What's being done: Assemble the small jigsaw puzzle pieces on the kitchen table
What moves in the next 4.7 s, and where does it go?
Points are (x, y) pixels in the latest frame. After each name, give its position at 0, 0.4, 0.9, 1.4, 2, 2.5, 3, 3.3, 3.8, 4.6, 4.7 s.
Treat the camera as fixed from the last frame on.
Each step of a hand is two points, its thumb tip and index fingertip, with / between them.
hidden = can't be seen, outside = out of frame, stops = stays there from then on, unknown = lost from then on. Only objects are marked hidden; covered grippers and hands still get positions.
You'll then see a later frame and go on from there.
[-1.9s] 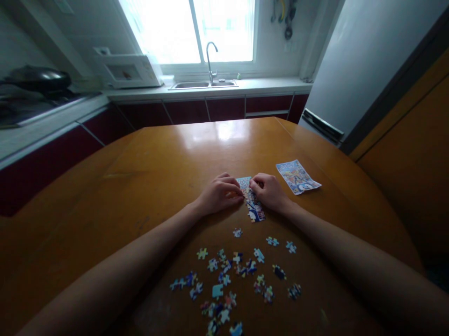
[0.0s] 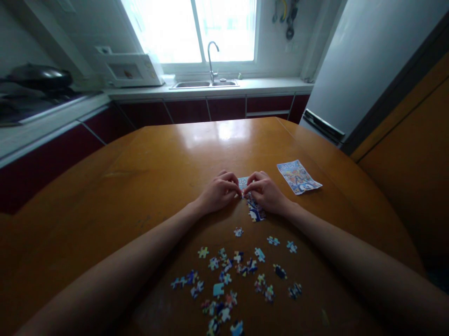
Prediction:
dark blue patterned jigsaw piece: (295, 290) (295, 290) (295, 290) (295, 290) (295, 290) (293, 292) (281, 214) (252, 182) (245, 187) (244, 191) (244, 191)
left hand: (236, 191)/(242, 197) (237, 191)/(242, 197) (238, 191)/(243, 197) (238, 191)/(243, 196) (237, 191)/(243, 196) (234, 189)/(240, 196) (234, 184)/(240, 187) (239, 185)/(241, 182) (244, 193)/(246, 188) (244, 195)/(244, 191) (244, 195)/(245, 191)
right hand: (250, 191)/(243, 197) (250, 191)/(243, 197) (250, 190)/(244, 197) (254, 188)/(245, 193) (265, 193)/(258, 191) (304, 291)/(296, 295) (281, 216)/(283, 219) (253, 183)/(255, 185) (248, 190)/(248, 190) stops

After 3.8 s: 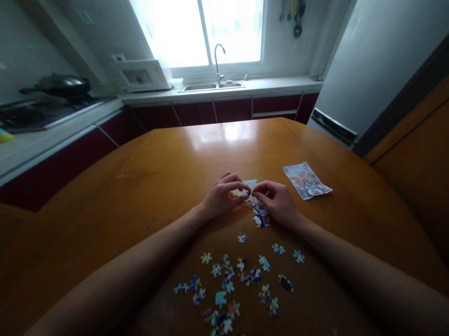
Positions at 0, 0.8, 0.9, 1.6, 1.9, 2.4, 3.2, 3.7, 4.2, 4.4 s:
dark blue patterned jigsaw piece: (250, 191) (249, 195) (250, 195) (248, 199) (251, 200) (251, 202) stops
left hand: (249, 197)/(251, 191) (249, 199)/(249, 195) (249, 200)/(250, 195) (249, 200)/(248, 201) (249, 203)/(252, 202) (249, 205)/(253, 206) (248, 206)/(253, 207) (248, 206)/(253, 206) (247, 198)/(248, 201) (250, 202)/(250, 202)
right hand: (254, 194)/(254, 194) (254, 197)/(251, 197) (254, 197)/(252, 197) (258, 193)/(255, 195) (259, 192)/(257, 194) (259, 193)/(256, 196) (264, 191)/(256, 187) (261, 197)/(252, 202) stops

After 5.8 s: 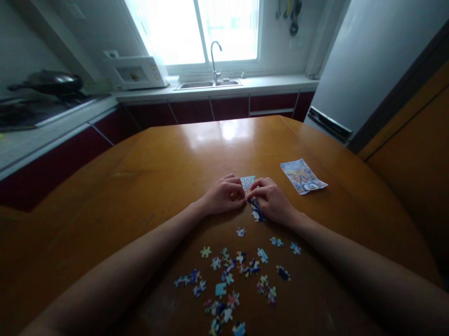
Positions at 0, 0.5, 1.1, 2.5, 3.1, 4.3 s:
left hand: (246, 200)/(243, 202) (246, 199)/(245, 201) (244, 193)/(245, 198) (242, 191)/(244, 197) (243, 195)/(246, 201) (241, 190)/(243, 195)

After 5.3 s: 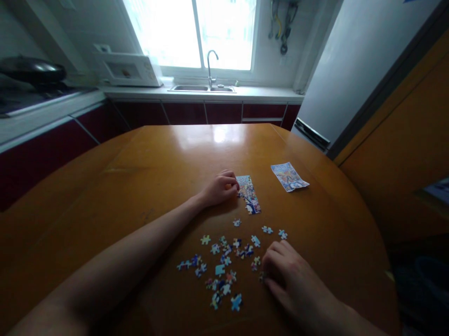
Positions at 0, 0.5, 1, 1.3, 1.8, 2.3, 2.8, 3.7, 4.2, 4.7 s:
green and pink jigsaw piece: (262, 276) (253, 198) (243, 184) (243, 185) (242, 184) (240, 190) (242, 191) (243, 192) (243, 193) (244, 198)
left hand: (237, 187)/(238, 192) (238, 185)/(240, 190) (241, 189)/(242, 184) (242, 188)/(242, 185) (242, 188)/(242, 186) (241, 189)/(241, 188) (242, 190)/(241, 187) (244, 193)/(244, 190) (243, 194)/(244, 191) (243, 200)/(245, 199)
right hand: (273, 280)/(268, 280) (252, 203)/(253, 202) (246, 183)/(246, 184) (245, 184)/(245, 185) (245, 185)/(244, 186) (256, 180)/(252, 177) (246, 190)/(245, 190) (246, 191)/(247, 190) (249, 187)/(247, 189) (251, 184)/(250, 187)

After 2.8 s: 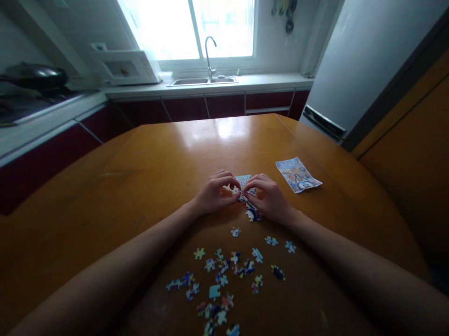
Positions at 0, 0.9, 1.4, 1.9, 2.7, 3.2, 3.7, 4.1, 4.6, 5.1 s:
green and pink jigsaw piece: (241, 195) (242, 195) (243, 197) (244, 203) stops
left hand: (241, 194)/(240, 190) (243, 197)/(244, 193) (243, 199)/(244, 195) (243, 204)/(246, 203) (244, 208)/(245, 206) (244, 208)/(245, 205) (242, 199)/(243, 202) (243, 197)/(236, 206) (243, 198)/(238, 206) (243, 202)/(239, 210)
right hand: (245, 194)/(245, 194) (246, 194)/(247, 194) (250, 189)/(248, 192) (252, 186)/(251, 190) (252, 187)/(250, 190) (252, 188)/(250, 191) (254, 190)/(248, 191) (253, 197)/(244, 204) stops

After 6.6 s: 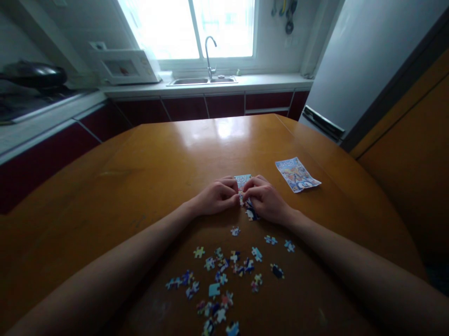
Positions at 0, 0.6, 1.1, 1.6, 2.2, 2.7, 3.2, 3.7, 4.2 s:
left hand: (242, 198)/(236, 207) (242, 198)/(238, 206) (240, 194)/(232, 205) (237, 190)/(229, 201) (237, 187)/(229, 198) (238, 190)/(229, 201) stops
right hand: (250, 197)/(244, 205) (247, 198)/(244, 207) (248, 198)/(241, 203) (234, 227)/(233, 232) (249, 192)/(241, 192) (259, 185)/(252, 186) stops

